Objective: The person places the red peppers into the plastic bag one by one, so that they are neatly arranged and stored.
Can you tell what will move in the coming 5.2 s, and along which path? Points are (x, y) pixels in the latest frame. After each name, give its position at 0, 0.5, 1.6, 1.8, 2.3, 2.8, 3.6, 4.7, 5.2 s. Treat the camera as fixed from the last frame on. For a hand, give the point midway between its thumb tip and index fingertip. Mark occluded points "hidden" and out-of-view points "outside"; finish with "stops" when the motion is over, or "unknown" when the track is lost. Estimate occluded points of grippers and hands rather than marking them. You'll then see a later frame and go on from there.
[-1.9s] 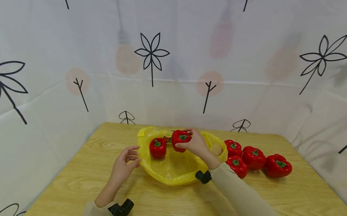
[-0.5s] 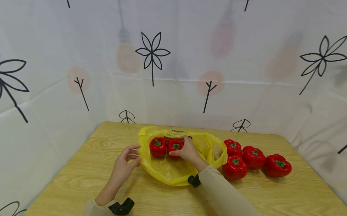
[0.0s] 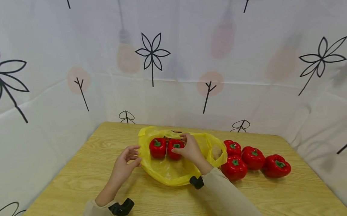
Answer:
right hand: (180, 143) (183, 142) (198, 146) (202, 148) (215, 154) (227, 159) (238, 163) (241, 164) (246, 160)

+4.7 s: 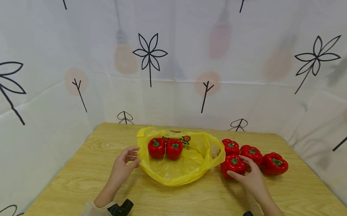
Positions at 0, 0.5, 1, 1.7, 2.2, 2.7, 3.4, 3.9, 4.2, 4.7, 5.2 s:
red bell pepper: (233, 166) (236, 162) (241, 154) (230, 149) (222, 146) (215, 146) (205, 145) (200, 143) (196, 142) (192, 145) (192, 147)
right hand: (240, 163) (244, 159) (250, 151) (240, 144) (231, 142) (223, 142) (212, 141) (206, 139) (203, 139) (198, 142) (197, 146)

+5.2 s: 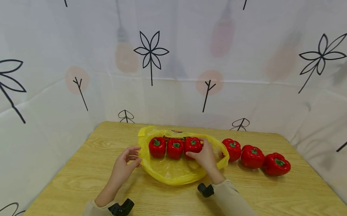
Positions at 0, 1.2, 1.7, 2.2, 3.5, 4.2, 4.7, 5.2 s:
right hand: (198, 146) (210, 147) (217, 149) (226, 153) (253, 159) (271, 162) (280, 164) (288, 164)

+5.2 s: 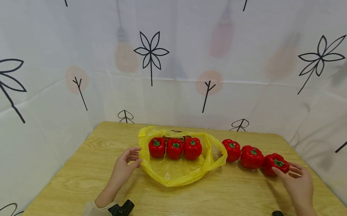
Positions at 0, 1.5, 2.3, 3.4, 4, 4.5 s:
red bell pepper: (275, 165) (278, 163) (281, 156) (266, 152) (253, 148) (242, 147)
right hand: (287, 164) (289, 161) (295, 154) (278, 148) (263, 144) (251, 144)

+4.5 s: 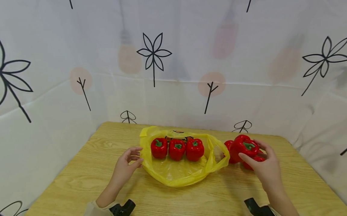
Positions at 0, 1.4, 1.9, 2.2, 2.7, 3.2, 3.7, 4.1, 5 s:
red bell pepper: (244, 149) (219, 150) (207, 152) (198, 153) (185, 158) (174, 162) (164, 164) (160, 162) (160, 163)
right hand: (254, 146) (227, 147) (215, 149) (206, 151) (191, 155) (179, 160) (169, 162) (165, 161) (168, 161)

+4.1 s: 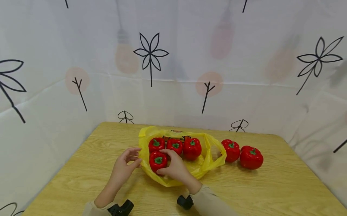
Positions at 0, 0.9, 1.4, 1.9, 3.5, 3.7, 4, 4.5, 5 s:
right hand: (162, 161) (166, 160) (170, 158) (180, 155) (215, 150) (219, 150) (224, 148) (233, 147) (240, 147)

